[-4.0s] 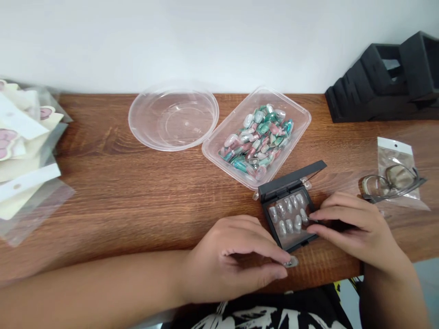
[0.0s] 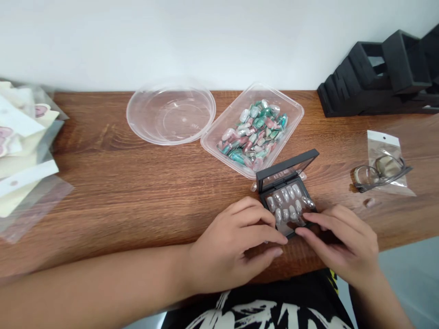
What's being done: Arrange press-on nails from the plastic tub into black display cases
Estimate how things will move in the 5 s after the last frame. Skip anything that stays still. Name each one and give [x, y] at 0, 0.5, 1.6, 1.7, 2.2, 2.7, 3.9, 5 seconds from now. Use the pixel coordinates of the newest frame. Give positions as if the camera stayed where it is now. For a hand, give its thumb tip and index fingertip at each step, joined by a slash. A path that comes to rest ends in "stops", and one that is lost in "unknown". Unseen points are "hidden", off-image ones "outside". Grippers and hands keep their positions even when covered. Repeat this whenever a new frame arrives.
right hand: [303, 226]/[306, 218] [299, 224]/[300, 220] [307, 222]/[304, 221] [304, 224]/[303, 221] [310, 227]/[309, 226] [326, 117]/[323, 137] [302, 213]/[303, 207] [312, 207]/[313, 207]

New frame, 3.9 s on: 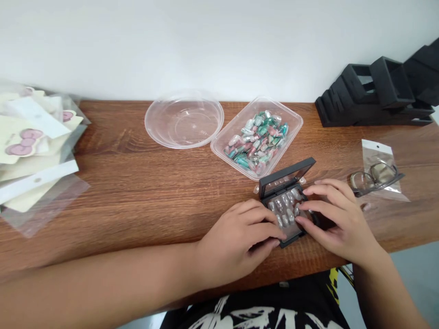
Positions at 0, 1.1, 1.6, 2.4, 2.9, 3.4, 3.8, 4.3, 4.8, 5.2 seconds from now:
silver glitter press-on nail: hidden [305, 207] [304, 204] [301, 225] [298, 225] [293, 218] [293, 215] [294, 216] stops
left hand: [276, 239]/[285, 239] [277, 238]/[284, 240] [277, 239]/[283, 241] [277, 240]/[286, 236] [277, 247]/[290, 231] [279, 251]/[291, 231] [279, 252]/[290, 234] [280, 251]/[289, 243] stops
right hand: [302, 215]/[302, 209] [310, 209]/[312, 209] [306, 209]/[314, 211] [297, 226]/[301, 215] [295, 226]/[294, 220] [299, 221]/[297, 217] [303, 219]/[299, 216] [305, 217]/[295, 211] [308, 213]/[301, 208] [311, 207]/[308, 208]

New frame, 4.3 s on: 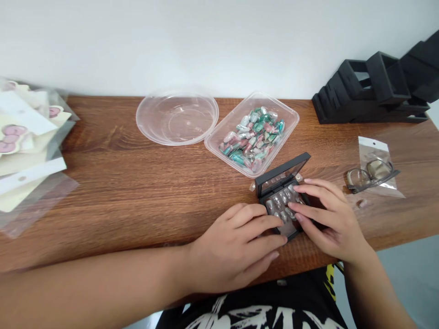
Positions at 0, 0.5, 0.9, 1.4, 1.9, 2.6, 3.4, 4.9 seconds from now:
left hand: [276, 249]/[285, 241] [276, 251]/[286, 240] [274, 249]/[285, 241] [268, 253]/[277, 207] [273, 235]/[261, 184] [271, 236]/[271, 192] [271, 242]/[267, 228] [273, 239]/[284, 220]
right hand: [301, 214]/[291, 208] [304, 210]/[298, 205] [307, 204]/[304, 205] [314, 202]/[310, 193] [299, 168]/[296, 147] [301, 173]/[299, 167] [300, 185]/[300, 186] [302, 196]/[295, 202]

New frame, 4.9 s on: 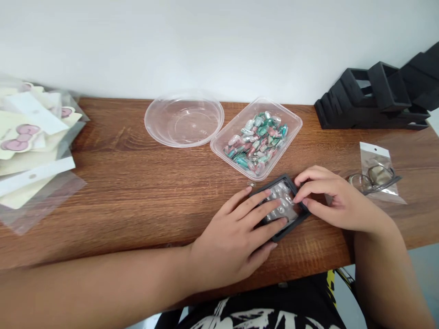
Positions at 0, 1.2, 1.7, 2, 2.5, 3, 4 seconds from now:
black hinged display case: [280, 207] [278, 207] [278, 203] [278, 203] [281, 204] [287, 217] [280, 212]
left hand: [275, 242]/[287, 223] [275, 242]/[285, 223] [273, 237]/[285, 220] [275, 236]/[284, 218] [276, 237]/[284, 217] [263, 228]/[278, 228] [267, 219]/[272, 208]
right hand: [305, 200]/[297, 205] [299, 202]/[286, 177] [300, 196]/[289, 173] [295, 194]/[289, 178] [298, 194]/[310, 201] [299, 194]/[311, 208] [297, 223]/[297, 203]

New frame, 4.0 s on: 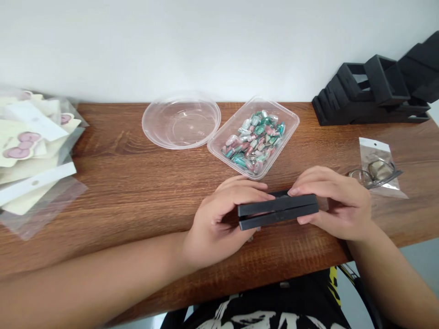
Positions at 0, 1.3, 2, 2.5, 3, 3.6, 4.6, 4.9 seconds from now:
black hinged display case: [278, 210] [270, 221] [275, 208] [276, 201] [280, 228] [276, 218] [281, 201] [272, 211]
left hand: [265, 217]/[269, 206] [266, 246]/[278, 211] [272, 222]/[271, 210] [269, 209]/[269, 212] [260, 238]/[281, 237] [252, 215]/[274, 221] [274, 216]/[274, 209] [274, 217]/[269, 214]
right hand: [295, 221]/[294, 201] [292, 231]/[289, 220] [304, 206]/[291, 202] [306, 194]/[296, 199] [362, 219]/[299, 193] [288, 207]/[291, 185] [283, 210]/[289, 211] [280, 219]/[281, 216]

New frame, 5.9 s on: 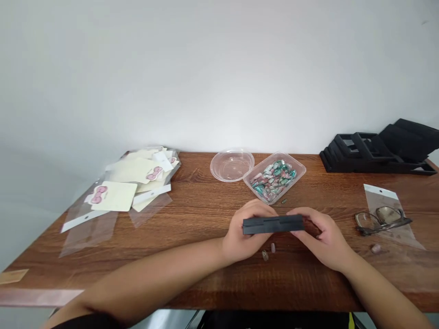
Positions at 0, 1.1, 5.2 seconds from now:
black hinged display case: [273, 225] [234, 202] [190, 197]
left hand: [279, 228]/[276, 224] [259, 235]/[210, 196] unknown
right hand: [292, 227]/[287, 219] [290, 256]/[284, 229] unknown

